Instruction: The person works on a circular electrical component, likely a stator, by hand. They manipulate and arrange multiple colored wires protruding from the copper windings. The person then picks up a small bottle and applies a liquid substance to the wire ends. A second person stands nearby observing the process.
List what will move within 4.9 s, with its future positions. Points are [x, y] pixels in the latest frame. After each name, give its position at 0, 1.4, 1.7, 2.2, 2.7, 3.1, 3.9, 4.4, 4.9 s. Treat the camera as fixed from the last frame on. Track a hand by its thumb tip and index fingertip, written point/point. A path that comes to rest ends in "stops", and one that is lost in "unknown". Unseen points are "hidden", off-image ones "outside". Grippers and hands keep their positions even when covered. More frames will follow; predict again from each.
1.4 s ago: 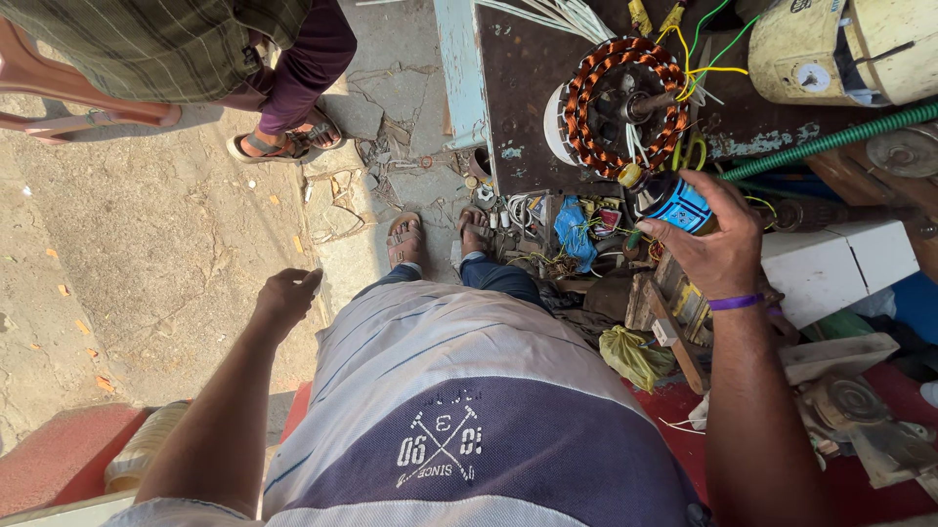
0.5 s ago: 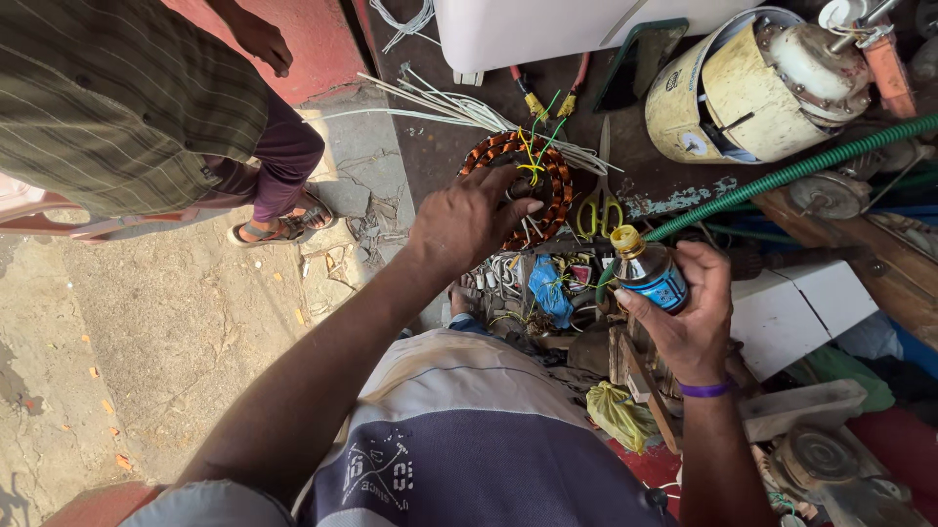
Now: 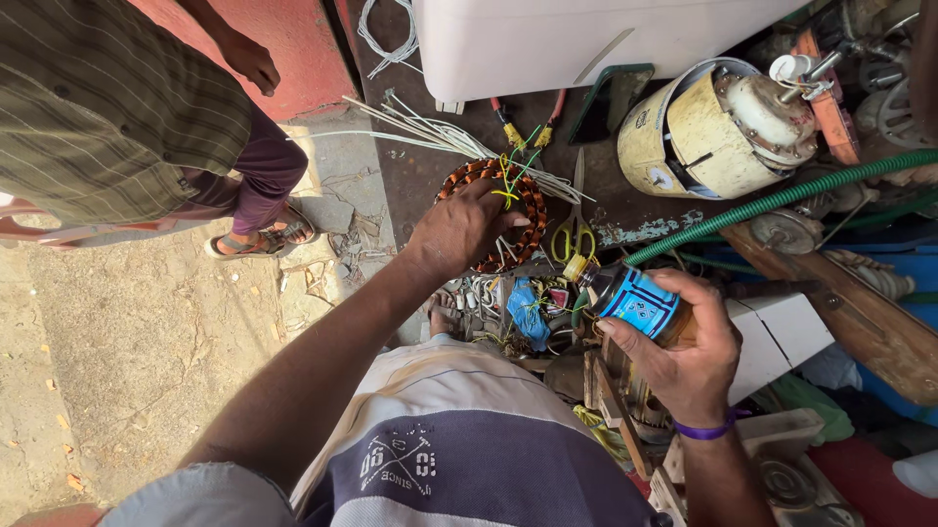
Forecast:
copper-wound stator with colored lead wires: [494, 215] [545, 259] [550, 267] [550, 271] [549, 269] [545, 267] [539, 269] [538, 275] [545, 278]
small bottle with blue label: [635, 300] [702, 306] [689, 299] [678, 297] [683, 316] [686, 321] [691, 324] [686, 334] [681, 341]
left hand: [524, 220]/[502, 209] [546, 184]/[509, 237] [542, 183]/[515, 237] [541, 188]/[518, 243] [545, 188]/[499, 243] [546, 187]/[496, 243] [539, 188]/[492, 243] [549, 198]/[505, 248] [566, 199]/[515, 246]
right hand: [613, 323]/[655, 278] [670, 326]/[734, 269] [658, 316]/[718, 263] [649, 319]/[712, 263] [648, 335]/[714, 283] [653, 342]/[719, 287] [654, 347]/[721, 287] [648, 353]/[715, 303] [654, 361]/[711, 306]

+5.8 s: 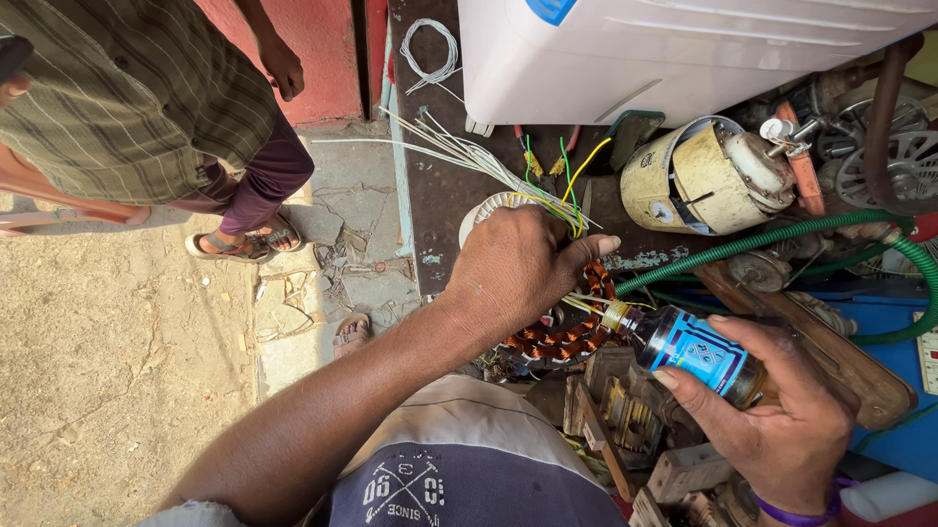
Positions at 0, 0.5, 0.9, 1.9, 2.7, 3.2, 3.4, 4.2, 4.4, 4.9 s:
copper-wound stator with colored lead wires: [551, 303] [550, 304] [549, 301] [554, 273] [542, 229] [519, 242] [515, 244] [535, 272] [531, 269] [536, 254]
small bottle with blue label: [692, 351] [690, 350] [685, 354] [675, 332] [696, 316] [638, 270] [616, 265] [666, 264] stops
left hand: [610, 247]/[539, 280] [613, 247]/[539, 275] [610, 246]/[542, 273] [600, 251]/[532, 262] [561, 234]/[528, 227] [530, 254]/[509, 241] [527, 254]/[503, 244] [578, 227]/[559, 227] [575, 230]/[566, 218] [559, 202]/[558, 185]
right hand: [673, 369]/[717, 321] [669, 366]/[712, 320] [664, 368]/[710, 323] [695, 350]/[686, 312] [663, 338]/[674, 306] [600, 283]/[634, 262] [584, 275]/[617, 257] [550, 274]/[555, 247] [544, 243]/[534, 232] [567, 228]/[563, 224]

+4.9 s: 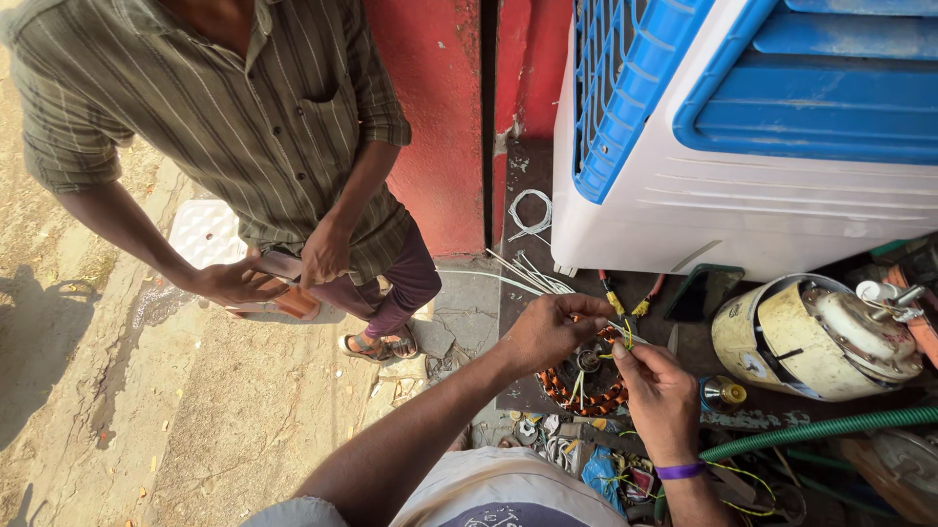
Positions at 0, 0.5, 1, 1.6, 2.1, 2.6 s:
yellow-handled scissors: [671, 344] [671, 344] [643, 380] [625, 453] [638, 405] [641, 417]
left hand: [604, 325]/[608, 312] [616, 346]/[613, 344] [614, 341]/[611, 347] [626, 339]/[627, 343] [631, 351]/[627, 350] [628, 349]/[624, 348]
right hand: [615, 349]/[616, 347] [675, 354]/[655, 351] [616, 407]/[650, 402] [595, 464]/[607, 438] [601, 409]/[613, 396] [614, 427]/[621, 420]

